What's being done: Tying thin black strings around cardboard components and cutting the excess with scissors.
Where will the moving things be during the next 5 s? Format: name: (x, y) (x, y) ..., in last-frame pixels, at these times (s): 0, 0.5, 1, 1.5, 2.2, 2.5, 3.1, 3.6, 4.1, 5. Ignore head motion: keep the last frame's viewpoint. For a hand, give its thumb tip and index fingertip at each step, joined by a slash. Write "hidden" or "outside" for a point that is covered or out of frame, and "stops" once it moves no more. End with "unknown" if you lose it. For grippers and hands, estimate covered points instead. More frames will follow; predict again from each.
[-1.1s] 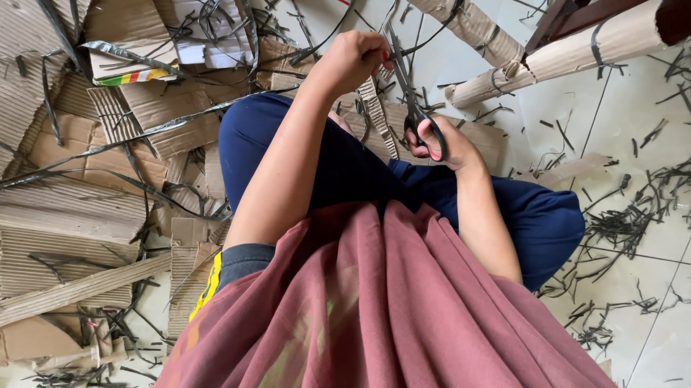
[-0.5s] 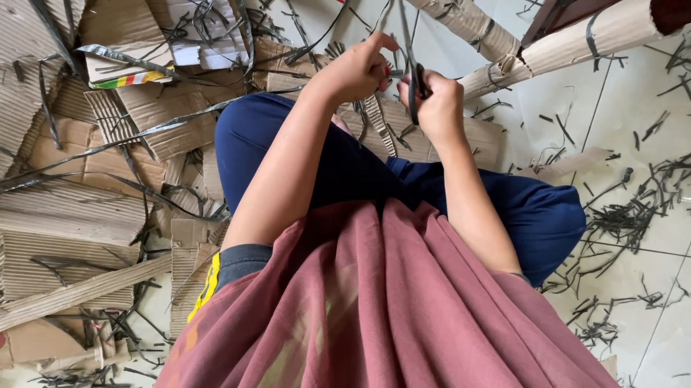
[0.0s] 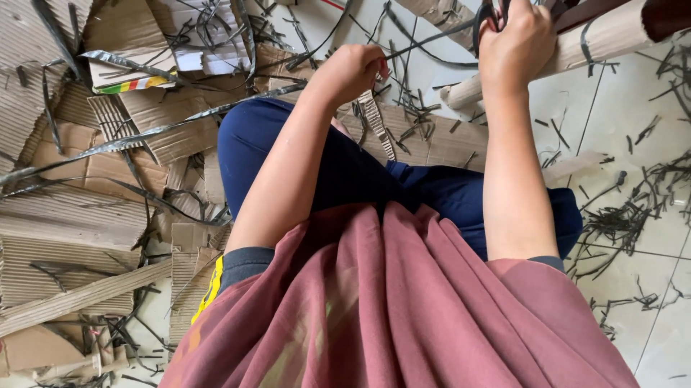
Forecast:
black-handled scissors: (491, 13) (363, 81) (485, 17) (398, 134) (401, 118) (405, 118) (390, 70) (449, 21) (444, 86) (413, 115)
long thin black string: (393, 55) (391, 58) (397, 57) (376, 50) (379, 56) (369, 44) (391, 76) (383, 66) (377, 38) (371, 64)
left hand: (373, 64)/(381, 76) (388, 76)/(385, 73) (380, 65)/(386, 73) (361, 60)/(372, 23) (368, 65)/outside (372, 68)/(365, 6) (379, 89)/(373, 14) (365, 73)/(371, 80) (354, 56)/(378, 51) (362, 75)/(366, 45)
right hand: (497, 20)/(504, 9) (394, 76)/(393, 62) (482, 38)/(491, 30) (398, 158)/(391, 152) (403, 147)/(398, 147) (405, 139)/(406, 152) (387, 93)/(387, 90) (466, 31)/(468, 34) (428, 117)/(435, 108) (406, 138)/(404, 143)

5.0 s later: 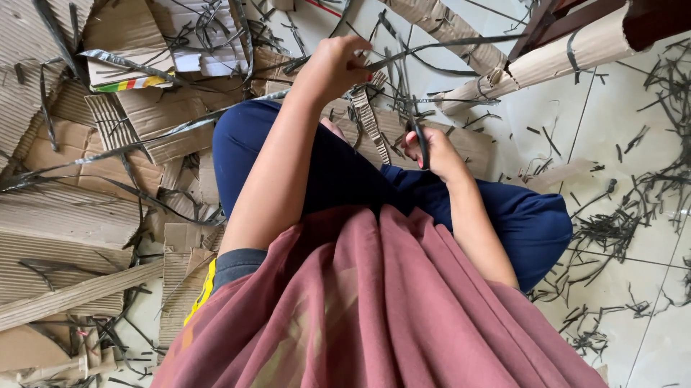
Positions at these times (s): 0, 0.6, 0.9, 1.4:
black-handled scissors: (415, 119) (396, 122) (393, 118) (380, 120)
long thin black string: (374, 67) (377, 70) (379, 73) (231, 88)
left hand: (365, 77)/(369, 48) (362, 76)/(373, 72) (364, 77)/(372, 76) (307, 62)/(314, 60)
right hand: (408, 141)/(405, 146) (400, 157)/(399, 154) (393, 150)/(396, 154) (388, 150)/(383, 152)

